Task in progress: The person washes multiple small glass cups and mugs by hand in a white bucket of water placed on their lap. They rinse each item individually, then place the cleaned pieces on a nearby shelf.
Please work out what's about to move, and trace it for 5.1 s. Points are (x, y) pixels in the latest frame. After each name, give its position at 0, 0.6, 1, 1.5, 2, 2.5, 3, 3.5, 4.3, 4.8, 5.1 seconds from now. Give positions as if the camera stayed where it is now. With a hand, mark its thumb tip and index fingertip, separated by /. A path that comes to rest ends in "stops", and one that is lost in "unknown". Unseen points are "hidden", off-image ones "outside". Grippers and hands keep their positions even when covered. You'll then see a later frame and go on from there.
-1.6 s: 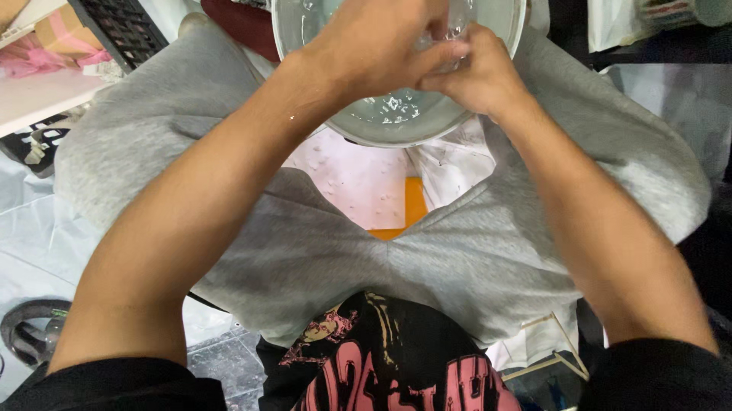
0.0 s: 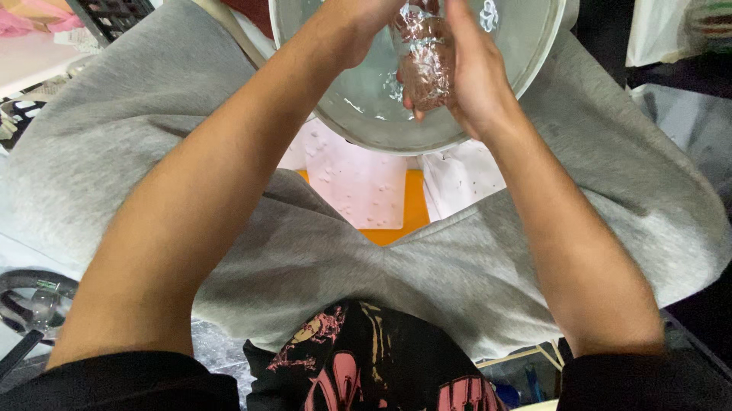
small clear glass cup: (424, 55) (421, 35) (476, 24) (489, 21) (466, 7) (422, 16) (405, 38) (398, 55) (392, 3) (366, 9) (376, 8)
right hand: outside/(408, 27) (390, 67)/outside outside (466, 1)/outside outside outside (422, 41)/(417, 26) (417, 58)/(404, 61) (385, 49)/(367, 49) (378, 3)/outside (376, 13)/(383, 2)

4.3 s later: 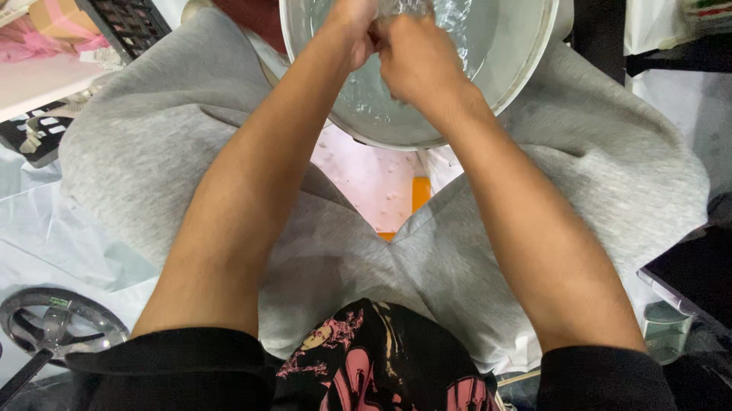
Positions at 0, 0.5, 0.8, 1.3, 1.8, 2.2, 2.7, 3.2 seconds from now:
small clear glass cup: (400, 14) (378, 16) (387, 15) (396, 31) (406, 53) (421, 66) (419, 37) (436, 35)
right hand: (394, 54)/(377, 53) (389, 10)/(412, 5) (387, 20)/(393, 11) outside/(423, 12) (422, 16)/(438, 20) (419, 34)/(445, 31) unknown

